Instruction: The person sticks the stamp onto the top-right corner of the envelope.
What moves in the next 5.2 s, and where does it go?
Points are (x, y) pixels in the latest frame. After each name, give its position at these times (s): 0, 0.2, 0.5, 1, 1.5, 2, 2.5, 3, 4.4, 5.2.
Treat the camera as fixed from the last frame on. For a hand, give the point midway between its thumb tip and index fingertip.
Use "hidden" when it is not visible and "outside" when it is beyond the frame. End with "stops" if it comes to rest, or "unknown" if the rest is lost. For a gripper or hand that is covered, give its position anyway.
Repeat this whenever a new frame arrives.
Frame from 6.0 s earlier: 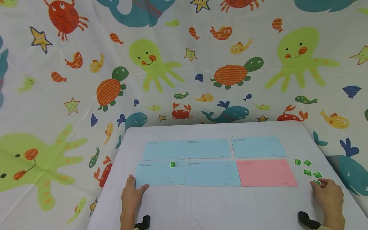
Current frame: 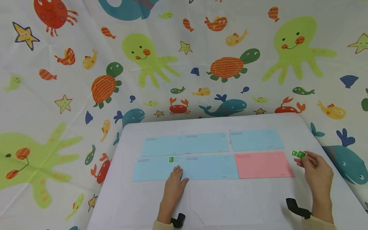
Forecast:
green postage stamp: (301, 155) (299, 154) (292, 152) (279, 150) (265, 149) (256, 148) (249, 149) (243, 149) (227, 152) (223, 156)
right hand: (305, 154) (302, 153) (295, 152) (281, 150) (267, 149) (257, 148) (249, 149) (243, 149) (228, 152) (223, 155)

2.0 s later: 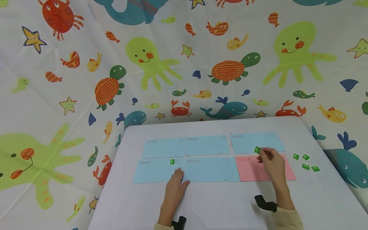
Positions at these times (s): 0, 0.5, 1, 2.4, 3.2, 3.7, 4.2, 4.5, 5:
green postage stamp: (258, 150) (250, 151) (244, 151) (228, 154) (224, 158) stops
right hand: (258, 151) (250, 151) (244, 151) (229, 154) (224, 157) (223, 158) (222, 160) stops

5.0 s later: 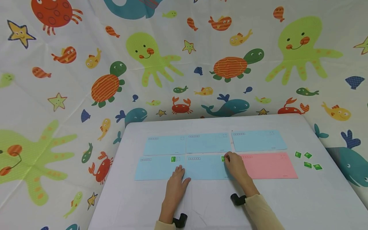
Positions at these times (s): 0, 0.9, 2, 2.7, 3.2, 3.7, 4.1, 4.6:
right hand: (222, 159) (221, 160) (231, 158) (248, 157) (260, 158) (271, 159) (278, 158) (289, 159)

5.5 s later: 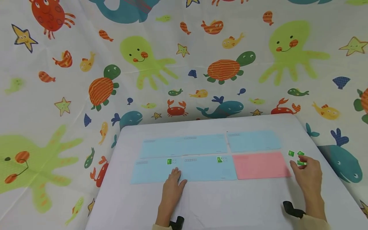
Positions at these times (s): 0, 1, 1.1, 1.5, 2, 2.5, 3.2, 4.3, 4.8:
right hand: (296, 162) (301, 161) (302, 161) (301, 163) (300, 164) (300, 163) (301, 165) (308, 166) (308, 166)

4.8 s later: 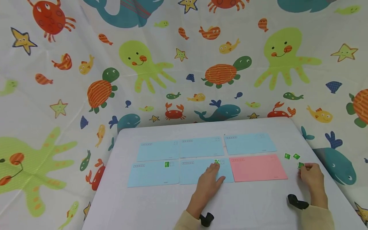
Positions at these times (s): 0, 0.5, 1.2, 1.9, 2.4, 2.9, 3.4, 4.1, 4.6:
green postage stamp: (301, 165) (301, 165) (300, 164) (300, 165) (300, 165) (294, 164) (292, 161) (293, 159) (289, 159)
left hand: (219, 172) (229, 173) (234, 173) stops
right hand: (304, 168) (304, 167) (304, 166) (304, 166) (303, 166) (297, 165) (296, 162) (293, 160) (288, 161)

